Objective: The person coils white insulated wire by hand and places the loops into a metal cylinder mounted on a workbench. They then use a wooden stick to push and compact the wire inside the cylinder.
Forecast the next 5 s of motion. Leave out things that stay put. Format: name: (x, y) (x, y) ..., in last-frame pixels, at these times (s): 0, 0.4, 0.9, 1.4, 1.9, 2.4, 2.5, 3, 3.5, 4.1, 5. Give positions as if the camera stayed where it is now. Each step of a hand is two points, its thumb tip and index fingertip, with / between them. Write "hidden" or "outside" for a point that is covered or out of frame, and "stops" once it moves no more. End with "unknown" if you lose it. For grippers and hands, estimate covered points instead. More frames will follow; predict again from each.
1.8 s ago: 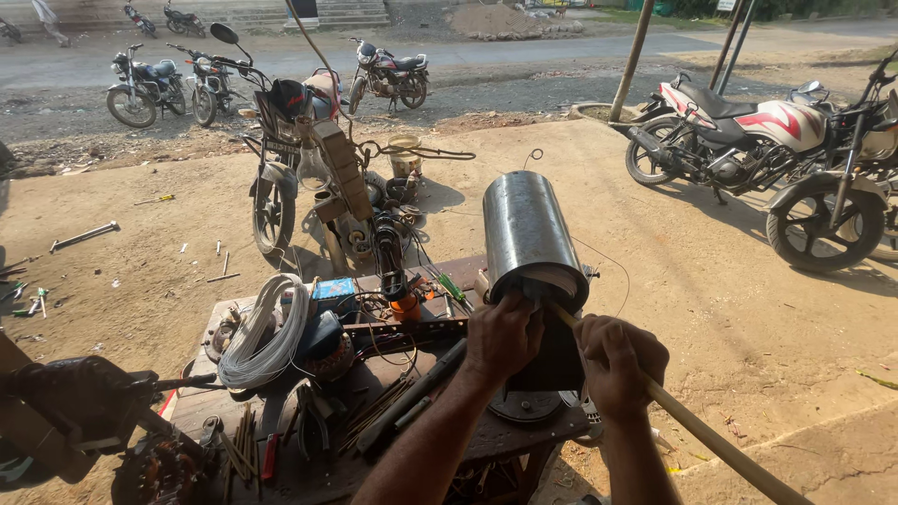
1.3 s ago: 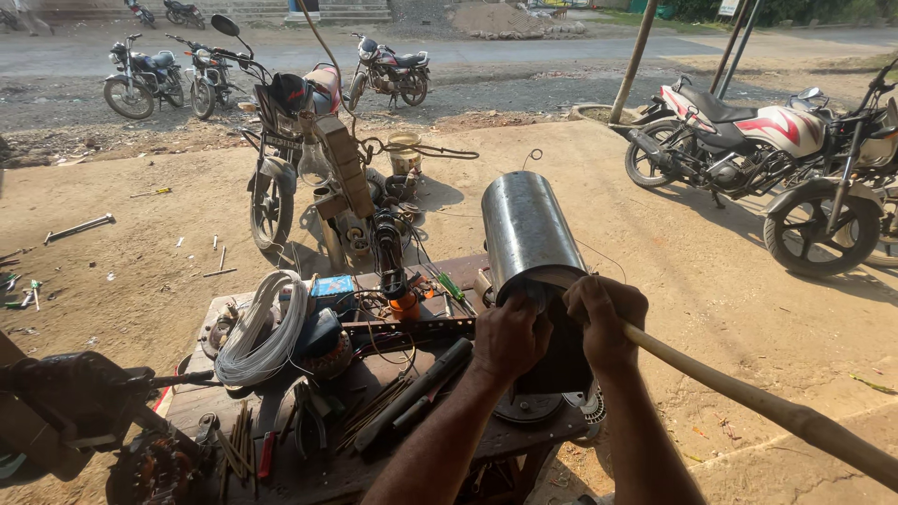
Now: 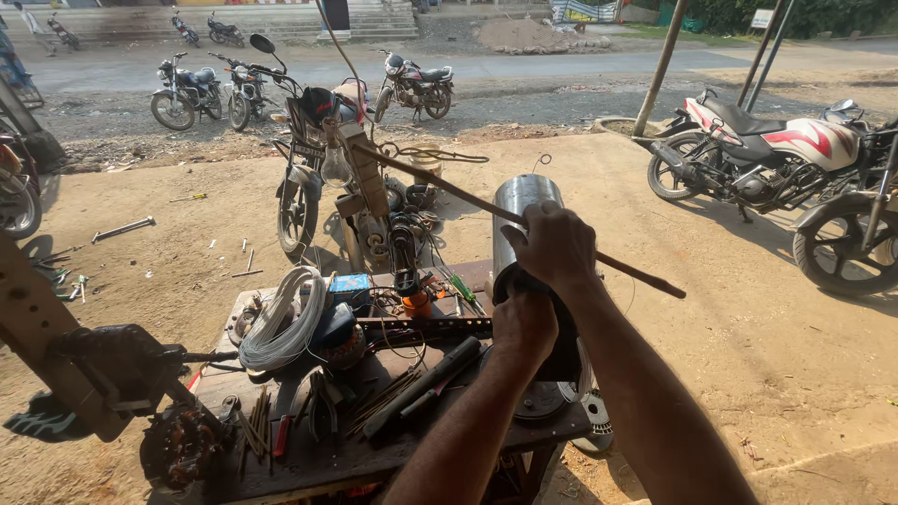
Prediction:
long wooden stick: (516, 220) (509, 232) (508, 236) (515, 218) (548, 190) (565, 184) (561, 185) (586, 202) (590, 174) (528, 347) (526, 359)
shiny metal cylinder: (530, 236) (528, 239) (528, 247) (531, 240) (534, 244) (538, 245) (536, 247) (545, 251) (553, 250) (554, 259) (549, 248)
dark metal swivel stand: (550, 372) (550, 372) (550, 372) (532, 367) (524, 349) (523, 348) (523, 349) (526, 357) (540, 316) (541, 342) (549, 338)
left hand: (543, 308)/(539, 307) (537, 312)/(532, 309) (541, 323)/(532, 316) (524, 317)/(525, 307) (489, 311)/(499, 298) (504, 319)/(506, 299) (507, 320)/(510, 297) (482, 311)/(495, 295) (512, 226)/(485, 211) (557, 237)/(560, 226) (607, 289)/(603, 249)
right hand: (503, 229)/(526, 231) (501, 240)/(523, 231) (505, 239)/(526, 232) (510, 232)/(522, 218) (539, 197)/(572, 188) (554, 194)/(578, 184) (554, 194)/(576, 184) (563, 196)/(591, 190) (627, 258)/(636, 251) (571, 349)/(570, 308) (570, 342)/(572, 314)

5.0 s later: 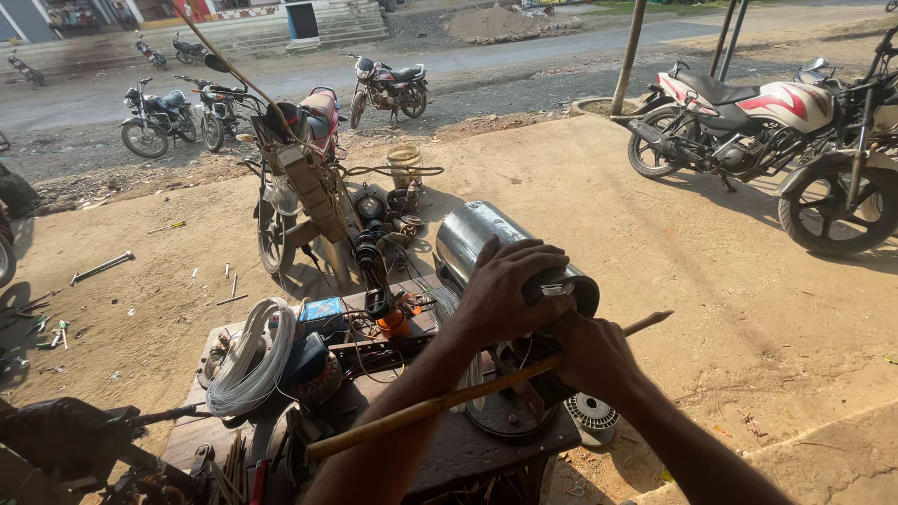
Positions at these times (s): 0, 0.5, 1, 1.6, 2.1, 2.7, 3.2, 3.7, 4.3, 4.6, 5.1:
long wooden stick: (498, 383) (485, 395) (500, 403) (519, 392) (757, 394) (628, 478) (671, 468) (628, 481) (629, 476) (653, 488) (684, 185)
dark metal swivel stand: (512, 368) (514, 370) (524, 372) (518, 373) (504, 356) (493, 359) (501, 390) stops
left hand: (570, 307)/(564, 261) (571, 313)/(565, 267) (567, 305)/(568, 264) (578, 297)/(564, 258) (537, 267)/(529, 223) (447, 368)/(443, 365) (535, 426)/(530, 379) (503, 319)/(501, 318) (499, 316)/(501, 313) (488, 319)/(490, 319) (493, 317)/(484, 312)
right hand: (543, 360)/(542, 329) (544, 369)/(545, 339) (548, 367)/(550, 337) (565, 365)/(562, 330) (673, 370)/(666, 358) (819, 504)/(718, 470) (744, 457)/(662, 444) (628, 435)/(581, 404) (613, 421)/(575, 396) (624, 415)/(593, 398) (593, 211)/(592, 222)

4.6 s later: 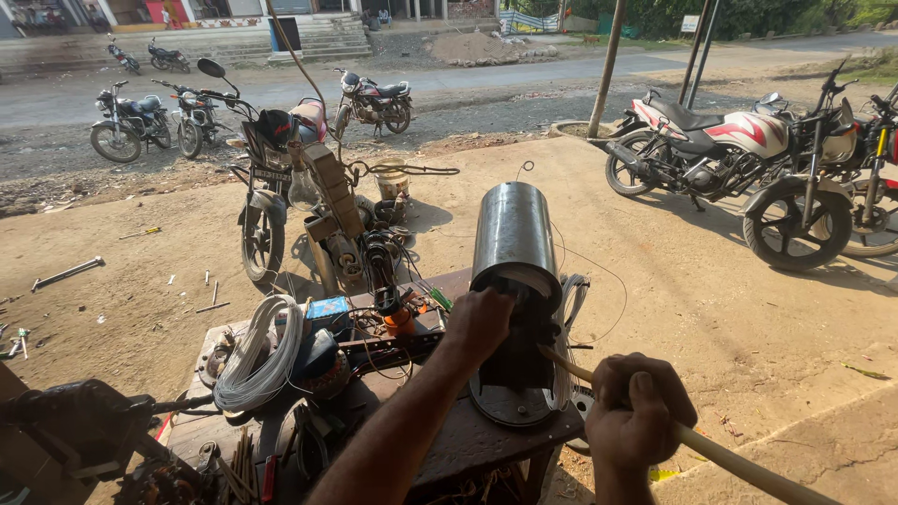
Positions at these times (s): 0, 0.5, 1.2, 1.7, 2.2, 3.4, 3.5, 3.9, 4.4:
long wooden stick: (673, 428) (692, 175) (464, 219) (469, 221) (470, 219) (551, 167) (680, 192) (686, 362) (628, 367)
left hand: (501, 307)/(503, 307) (509, 303)/(500, 299) (521, 303)/(501, 306) (524, 308)/(495, 292) (516, 303)/(509, 309) (512, 322)/(499, 290) (512, 316)/(502, 287) (514, 292)/(505, 292) (523, 298)/(508, 301)
right hand: (646, 369)/(617, 358) (613, 199)/(612, 208) (473, 232)/(489, 234) (477, 233)/(492, 231) (480, 235)/(496, 235) (544, 206)/(535, 235) (622, 213)/(587, 239) (639, 301)/(594, 300) (563, 294)/(544, 285)

